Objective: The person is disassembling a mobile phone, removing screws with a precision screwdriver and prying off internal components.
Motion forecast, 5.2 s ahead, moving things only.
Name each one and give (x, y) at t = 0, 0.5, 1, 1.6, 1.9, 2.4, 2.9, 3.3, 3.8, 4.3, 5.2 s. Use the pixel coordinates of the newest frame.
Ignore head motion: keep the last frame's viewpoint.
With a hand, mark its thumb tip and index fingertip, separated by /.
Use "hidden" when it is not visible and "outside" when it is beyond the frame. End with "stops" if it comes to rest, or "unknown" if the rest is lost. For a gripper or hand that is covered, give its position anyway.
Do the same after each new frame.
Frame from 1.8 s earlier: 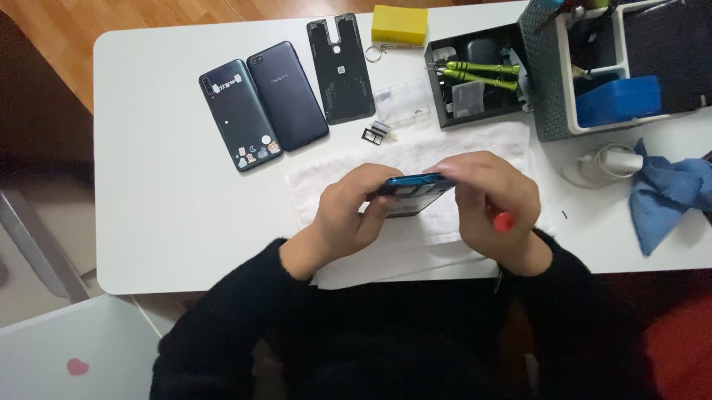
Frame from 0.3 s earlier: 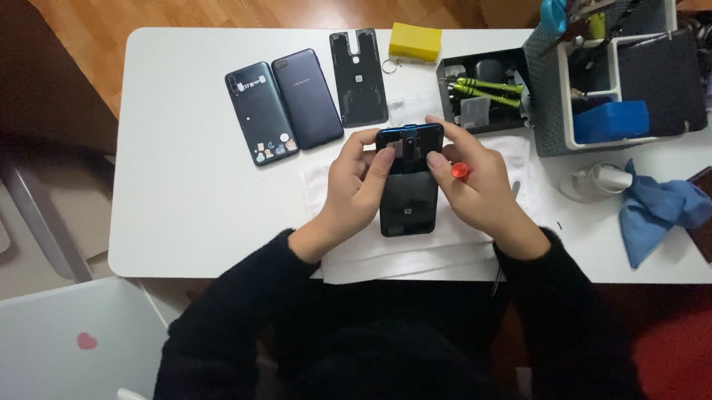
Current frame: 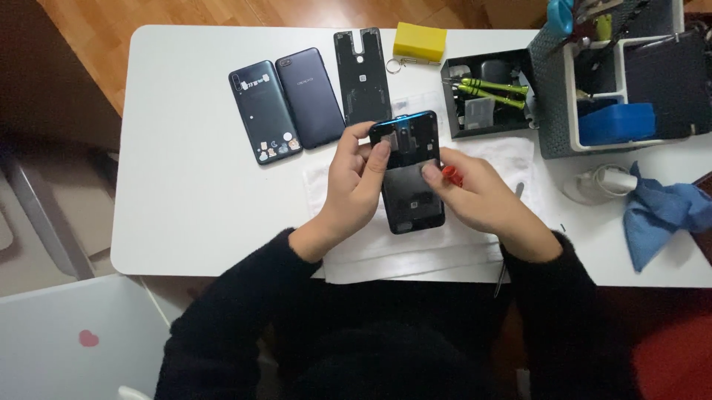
opened phone with exposed internals: (408, 172) (423, 162) (430, 169) (426, 172) (426, 173) (426, 173) (424, 173) (424, 172) (425, 179) (414, 191) (422, 199)
red precision screwdriver: (451, 174) (467, 165) (456, 171) (451, 170) (453, 170) (450, 171) (450, 172) (448, 173) (448, 177) (434, 177) (495, 122)
left hand: (381, 148)/(387, 129) (386, 144)/(388, 126) (390, 144)/(399, 139) (379, 148)/(381, 148) (378, 147)/(381, 145) (376, 160)/(385, 150) (373, 165)/(387, 154) (370, 162)/(385, 153) (368, 157)/(382, 154) (369, 155)/(382, 151) (411, 138)/(423, 121)
right hand: (428, 170)/(416, 166) (440, 161)/(435, 162) (429, 206)/(446, 135) (433, 210)/(443, 138) (433, 210)/(442, 140) (430, 216)/(439, 141) (428, 211)/(436, 143) (425, 212)/(431, 142) (434, 215)/(436, 144) (429, 231)/(428, 169) (492, 118)/(496, 116)

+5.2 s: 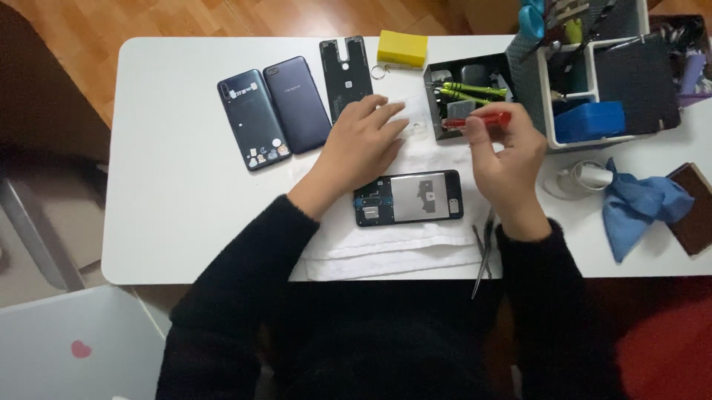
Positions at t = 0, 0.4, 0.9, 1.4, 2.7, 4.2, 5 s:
opened phone with exposed internals: (408, 198) (408, 198) (408, 198) (409, 196) (360, 188) stops
red precision screwdriver: (474, 121) (454, 123) (449, 122) (471, 118) (458, 174) stops
left hand: (396, 139)/(407, 123) (396, 142)/(403, 126) (396, 142)/(403, 125) (424, 223)/(427, 172) (377, 215)/(374, 180) (403, 204)/(406, 175) (404, 204)/(407, 180)
right hand: (471, 117)/(475, 115) (447, 121)/(453, 117) (444, 124)/(447, 117) (478, 110)/(479, 110) (466, 162)/(463, 165) (461, 164)/(460, 166) (458, 159)/(457, 165)

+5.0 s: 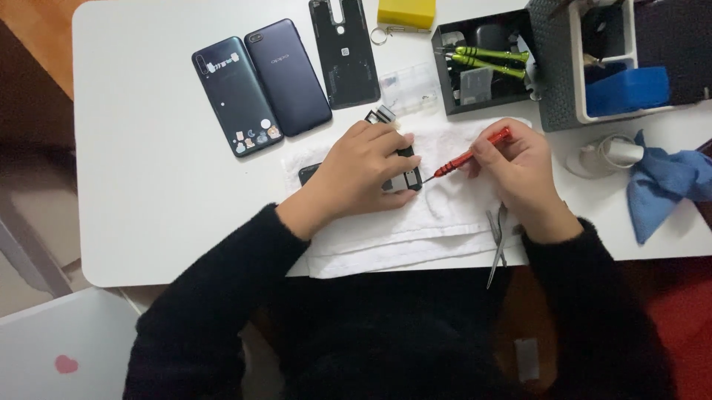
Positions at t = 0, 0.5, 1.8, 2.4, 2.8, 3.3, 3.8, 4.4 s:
red precision screwdriver: (468, 154) (465, 157) (466, 156) (462, 153) (462, 150) (464, 149) (472, 149) (479, 144)
left hand: (413, 192)/(415, 165) (413, 192)/(413, 168) (412, 190)/(412, 166) (412, 190)/(413, 166) (413, 190)/(412, 168) (412, 189)/(416, 163) (425, 184)/(422, 175) (432, 177)/(420, 175)
right hand: (472, 139)/(470, 145) (469, 137)/(468, 148) (471, 137)/(470, 148) (471, 128)/(468, 144) (466, 125)/(464, 142) (475, 124)/(471, 142) (493, 121)/(480, 139) (502, 121)/(492, 135)

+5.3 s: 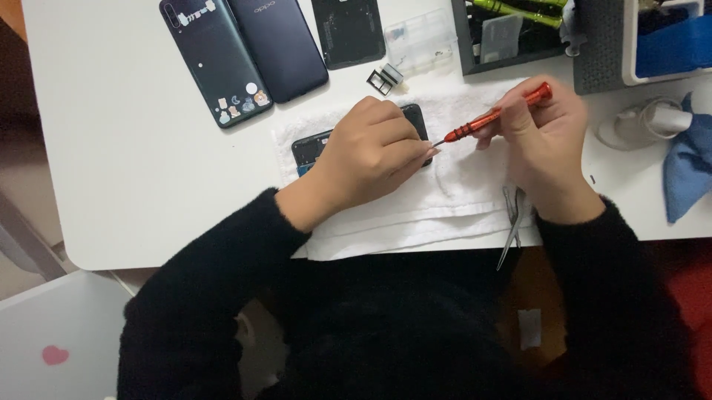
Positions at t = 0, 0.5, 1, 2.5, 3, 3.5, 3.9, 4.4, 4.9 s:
red precision screwdriver: (492, 116) (501, 121) (488, 131) (483, 134) (483, 133) (484, 133) (484, 133) (485, 132) (469, 160)
left hand: (436, 146)/(417, 152) (431, 176)/(427, 116) (424, 172)/(418, 129) stops
right hand: (507, 101)/(498, 109) (525, 101)/(513, 106) (497, 118)/(492, 118) (488, 126)/(485, 122) (491, 123)/(487, 122) (492, 124)/(489, 121) (489, 126)/(486, 121) (491, 126)/(488, 121) (458, 162)/(462, 152)

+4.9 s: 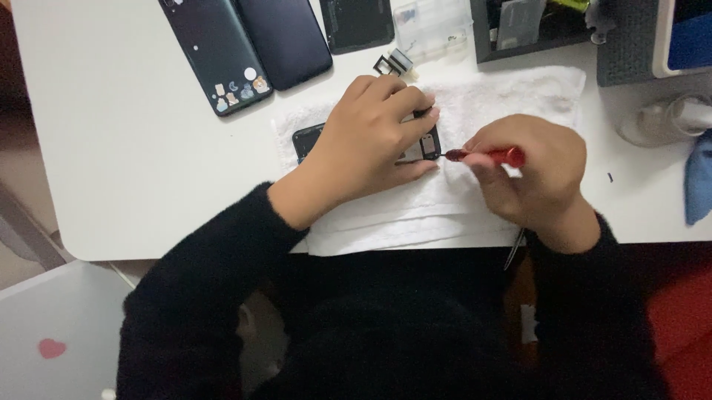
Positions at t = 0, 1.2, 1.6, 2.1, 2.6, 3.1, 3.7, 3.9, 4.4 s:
opened phone with exposed internals: (366, 146) (352, 149) (354, 149) stops
red precision screwdriver: (483, 156) (424, 148) (426, 147) (415, 143) (421, 146) (410, 138) (420, 145) (421, 146) (424, 150)
left hand: (431, 168)/(430, 116) (445, 158)/(451, 156) (441, 163)/(442, 148) (435, 158)/(429, 150) (431, 160)/(440, 150) (434, 156)/(432, 150) (434, 156)/(436, 154) (431, 158)/(443, 166) (437, 157)/(434, 157)
right hand: (472, 157)/(475, 146) (491, 138)/(485, 165) (485, 147)/(484, 162) (470, 150)/(465, 158) (467, 159)/(474, 171) (458, 153)/(456, 157) (464, 153)/(469, 161) (460, 155)/(462, 153) (461, 154)/(470, 163)

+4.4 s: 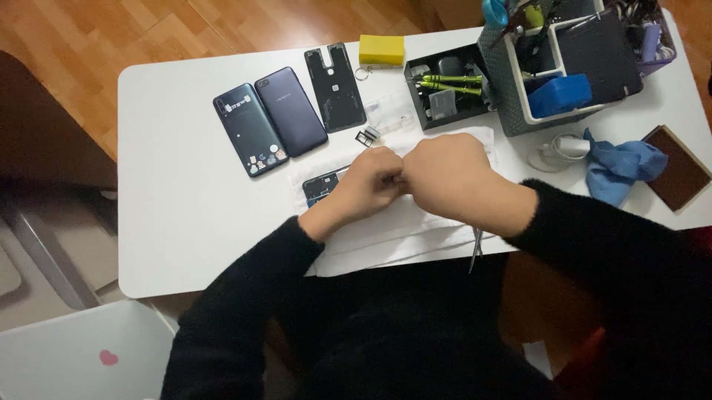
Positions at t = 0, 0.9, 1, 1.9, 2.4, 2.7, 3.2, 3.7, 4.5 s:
red precision screwdriver: (398, 178) (434, 102) (432, 104) (434, 100) (436, 102) (429, 119) (422, 124) stops
left hand: (410, 186)/(407, 185) (398, 199)/(391, 155) (399, 199)/(391, 155) (400, 200)/(386, 160) (400, 201)/(386, 158) (395, 199)/(376, 166) (397, 198)/(371, 170) (394, 199)/(364, 177) (396, 199)/(364, 176)
right hand: (423, 177)/(431, 183) (437, 88)/(438, 98) (434, 91)/(436, 98) (434, 90)/(436, 95) (438, 88)/(441, 93) (438, 97)/(430, 113) (429, 107)/(423, 119) (423, 108)/(422, 117) (421, 111)/(421, 118)

